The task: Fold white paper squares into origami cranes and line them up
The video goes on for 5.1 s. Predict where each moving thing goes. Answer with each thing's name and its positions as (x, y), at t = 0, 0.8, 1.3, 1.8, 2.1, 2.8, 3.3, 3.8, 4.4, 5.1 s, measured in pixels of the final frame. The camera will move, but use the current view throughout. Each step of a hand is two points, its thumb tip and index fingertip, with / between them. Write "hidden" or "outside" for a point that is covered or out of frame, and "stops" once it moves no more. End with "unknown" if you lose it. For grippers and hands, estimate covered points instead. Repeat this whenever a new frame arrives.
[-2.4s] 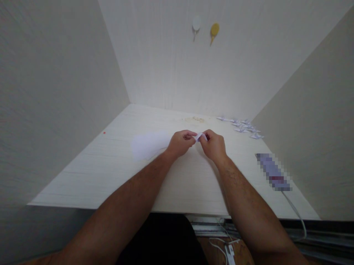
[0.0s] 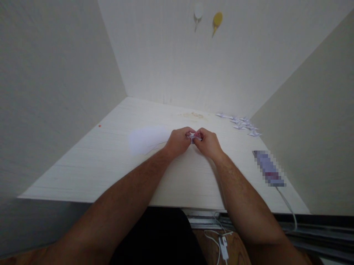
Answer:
left hand: (191, 139)/(196, 134) (194, 140)/(195, 135) (197, 138)/(198, 131) (196, 138)/(199, 126) (195, 133)/(196, 122) (198, 132)/(196, 132) (199, 138)/(198, 127) (199, 137)/(201, 131) (194, 133)/(196, 131) (192, 133)/(196, 130)
right hand: (195, 139)/(196, 137) (194, 137)/(195, 137) (198, 134)/(196, 132) (203, 132)/(199, 130) (201, 132)/(199, 131) (196, 130)/(199, 132) (199, 130)/(201, 133) (198, 131)/(201, 135) (200, 131)/(201, 131) (198, 136)/(201, 137)

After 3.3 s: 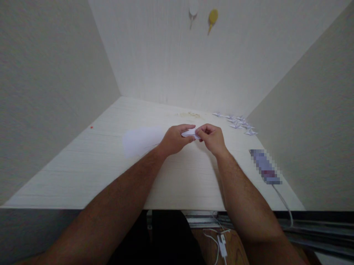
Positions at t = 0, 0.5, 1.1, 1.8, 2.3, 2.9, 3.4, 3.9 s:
left hand: (196, 138)/(195, 127) (196, 137)/(198, 131) (191, 133)/(193, 131) (189, 133)/(193, 130) (194, 137)/(194, 127) (193, 132)/(192, 129) (195, 137)/(192, 130) (194, 136)/(192, 130)

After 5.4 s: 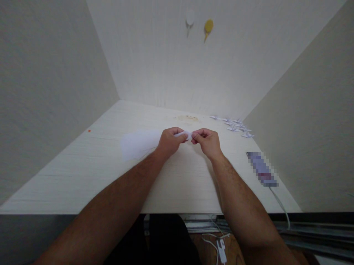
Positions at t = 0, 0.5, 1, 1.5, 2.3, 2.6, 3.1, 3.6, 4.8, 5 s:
right hand: (191, 133)/(192, 135) (191, 133)/(192, 127) (195, 128)/(190, 133) (192, 131)/(192, 133) (190, 133)/(191, 135) (192, 132)/(192, 134) (191, 133)/(193, 133) (191, 134)/(193, 131) (192, 134)/(192, 133) (191, 134)/(191, 134)

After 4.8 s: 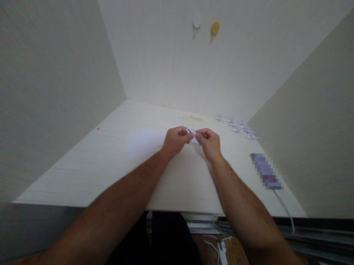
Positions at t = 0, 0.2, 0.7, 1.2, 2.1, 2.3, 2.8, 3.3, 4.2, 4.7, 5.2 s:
folded white origami paper: (193, 137) (193, 137) (192, 138) (192, 139) (190, 143) (189, 143) (191, 140) (194, 140) (197, 141) (196, 137) (197, 137)
left hand: (195, 134)/(193, 134) (194, 133)/(193, 134) (192, 133)/(189, 137) (192, 133)/(188, 138) (191, 135)/(188, 138) (192, 133)/(188, 136) (195, 134)/(189, 138) (196, 138)/(191, 141) (195, 144)/(194, 135) (198, 145)/(192, 147) (198, 145)/(192, 148)
right hand: (195, 134)/(196, 133) (195, 134)/(195, 134) (193, 134)/(193, 134) (193, 134)/(193, 135) (190, 137)/(192, 141) (190, 139)/(192, 142) (194, 135)/(195, 138) (193, 135)/(195, 137) (195, 135)/(199, 140) (196, 133)/(197, 138) (197, 133)/(198, 134)

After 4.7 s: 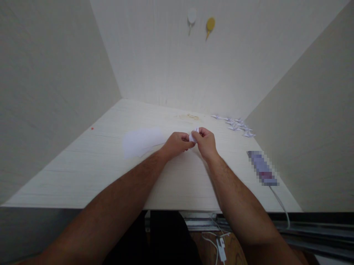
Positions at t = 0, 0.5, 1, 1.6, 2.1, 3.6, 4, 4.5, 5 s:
folded white origami paper: (193, 136) (194, 136) (195, 135) (195, 137) (187, 130) (184, 136) stops
left hand: (195, 144)/(189, 146) (195, 144)/(189, 146) (195, 137)/(191, 141) (196, 138)/(192, 142) (188, 130)/(186, 133) (188, 135)/(189, 138) (187, 135)/(187, 139) stops
right hand: (193, 132)/(194, 136) (194, 132)/(195, 132) (191, 134)/(192, 133) (195, 130)/(195, 133) (191, 132)/(197, 129) (190, 135)/(189, 137) (191, 138)/(187, 140) (191, 136)/(189, 137) (191, 138)/(188, 143)

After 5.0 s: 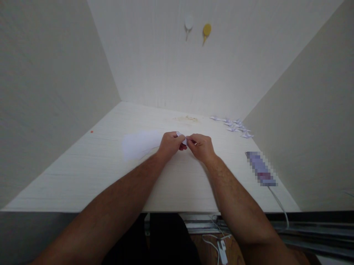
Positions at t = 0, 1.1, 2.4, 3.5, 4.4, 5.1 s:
folded white origami paper: (183, 138) (184, 136) (184, 139) (188, 134) (184, 138) (184, 141)
left hand: (185, 138)/(186, 142) (186, 138)/(185, 140) (187, 137)/(182, 139) (175, 122)/(182, 137) (188, 140)/(186, 142) (185, 139)/(185, 141)
right hand: (189, 140)/(187, 145) (186, 137)/(190, 139) (183, 140)/(186, 142) (190, 135)/(191, 137) (188, 138)/(190, 140) (189, 140)/(185, 141)

